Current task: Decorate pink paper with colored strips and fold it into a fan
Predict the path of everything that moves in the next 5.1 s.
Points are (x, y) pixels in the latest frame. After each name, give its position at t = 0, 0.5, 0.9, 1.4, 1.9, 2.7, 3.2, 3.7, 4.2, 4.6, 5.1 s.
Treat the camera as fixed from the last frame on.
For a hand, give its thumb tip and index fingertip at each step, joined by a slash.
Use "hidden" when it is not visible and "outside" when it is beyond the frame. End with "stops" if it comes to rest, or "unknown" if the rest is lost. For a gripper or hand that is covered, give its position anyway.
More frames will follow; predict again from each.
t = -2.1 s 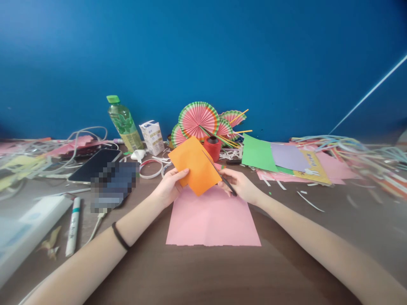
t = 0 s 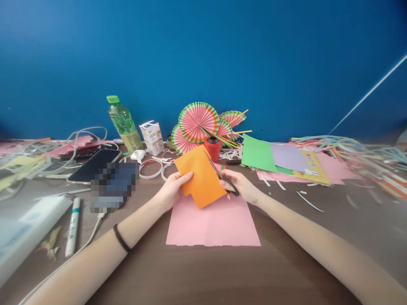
orange paper sheet: (200, 175) (202, 178) (202, 178) (203, 178) (202, 178) (204, 181) (205, 183) (205, 183) (206, 183) (204, 182) (193, 172)
left hand: (194, 174)/(197, 171) (197, 177)/(200, 175) (198, 178)/(200, 176) (197, 178)/(200, 176) (197, 178)/(200, 176) (199, 180)/(201, 176) (199, 181)/(203, 177) (199, 181)/(203, 178) (199, 181)/(203, 178) (198, 180)/(201, 178) (185, 170)/(188, 164)

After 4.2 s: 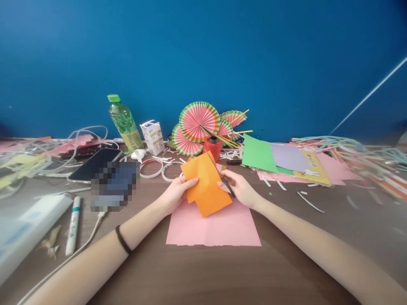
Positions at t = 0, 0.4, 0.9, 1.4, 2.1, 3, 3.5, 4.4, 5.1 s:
orange paper sheet: (206, 183) (205, 182) (194, 172) (186, 166) (179, 162) (188, 160) (194, 163) stops
black-handled scissors: (221, 176) (221, 175) (221, 176) (224, 174) (222, 188) (217, 193) (217, 194) stops
long orange paper strip: hidden hidden (215, 165) (218, 167) (225, 191) (226, 194) hidden hidden hidden
left hand: (199, 181)/(203, 177) (199, 180)/(202, 177) (186, 170)/(189, 164) (181, 169)/(182, 158) (172, 165)/(172, 155) (175, 163)/(182, 155) (180, 164)/(189, 156) (182, 165)/(188, 156) (184, 166)/(190, 157)
right hand: (216, 185)/(218, 182) (216, 185)/(218, 182) (216, 184)/(216, 176) (220, 180)/(217, 181) (221, 194)/(216, 198) (220, 201)/(216, 203) (219, 202)/(212, 203) (219, 203)/(210, 202) (217, 204)/(208, 203)

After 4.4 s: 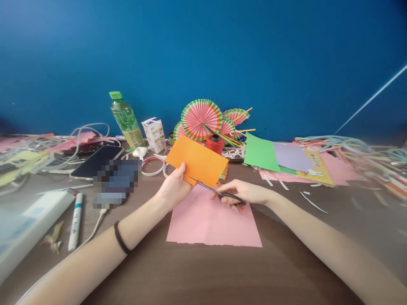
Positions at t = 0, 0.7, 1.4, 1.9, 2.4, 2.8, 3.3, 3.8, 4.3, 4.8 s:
left hand: (184, 163)/(190, 154) (186, 164)/(191, 155) (187, 164)/(191, 154) (186, 164)/(190, 155) (186, 164)/(191, 155) (188, 166)/(191, 155) (189, 167)/(193, 158) stops

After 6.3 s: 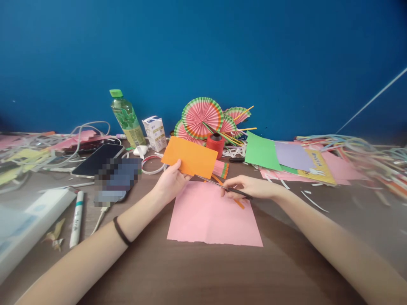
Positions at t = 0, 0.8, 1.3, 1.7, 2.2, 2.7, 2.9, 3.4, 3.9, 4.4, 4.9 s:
orange paper sheet: (189, 158) (195, 160) (199, 162) (201, 163) (201, 163) (202, 163) stops
left hand: (181, 160)/(184, 151) (185, 162)/(189, 152) (190, 165)/(195, 154) (192, 165)/(196, 155) (192, 166)/(197, 156) (192, 167)/(198, 160) (192, 167)/(198, 158) (192, 166)/(197, 162) stops

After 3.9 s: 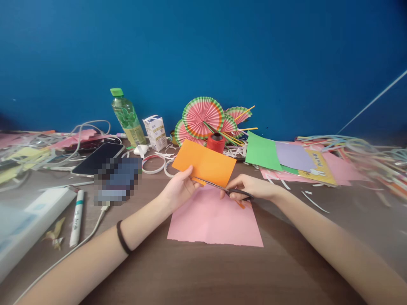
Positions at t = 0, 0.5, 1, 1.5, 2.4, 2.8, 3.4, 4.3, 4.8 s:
orange paper sheet: (204, 164) (205, 164) (205, 164) (206, 165) (174, 153) (162, 155) (165, 166) stops
black-handled scissors: (225, 190) (224, 190) (224, 190) (225, 191) (230, 194) (234, 190) (251, 179) (228, 182) (222, 188)
left hand: (193, 167)/(198, 164) (194, 168)/(199, 162) (194, 167)/(199, 162) (193, 168)/(199, 160) (170, 158)/(172, 151) (172, 155)/(171, 153) (207, 196)/(213, 194) (212, 224)/(210, 200) (210, 228)/(203, 204)
right hand: (228, 198)/(222, 200) (228, 200)/(223, 201) (228, 200)/(223, 201) (228, 200)/(224, 201) (233, 203)/(230, 205) (238, 201)/(237, 201) (248, 187)/(244, 180) (226, 194)/(227, 183) (230, 207)/(225, 189)

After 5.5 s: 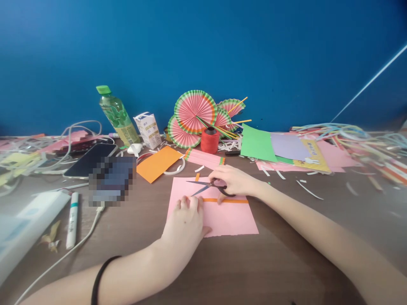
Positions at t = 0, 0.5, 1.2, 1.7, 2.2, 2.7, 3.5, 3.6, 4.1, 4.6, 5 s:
black-handled scissors: (209, 185) (210, 184) (210, 183) (210, 183) (211, 182) (220, 177) (212, 180) (212, 180) (214, 180) stops
small orange paper scrap: (197, 177) (197, 177) (197, 177) (197, 177) (197, 177) (195, 180) (190, 184) stops
left hand: (205, 227)/(198, 202) (204, 227)/(198, 201) (178, 197)/(181, 203) (188, 199)/(186, 199) (187, 185)/(193, 187) (187, 181)/(200, 182) (188, 196)/(193, 187) (189, 198)/(193, 187) (190, 199)/(193, 187) (190, 184)/(193, 184) (189, 181)/(187, 182)
right hand: (216, 199)/(211, 186) (216, 199)/(212, 186) (215, 200)/(212, 183) (215, 200)/(212, 184) (215, 196)/(212, 184) (214, 188)/(214, 178) (217, 198)/(213, 181) (217, 198)/(213, 182) (219, 196)/(214, 182) (217, 195)/(214, 180) (216, 192)/(214, 180)

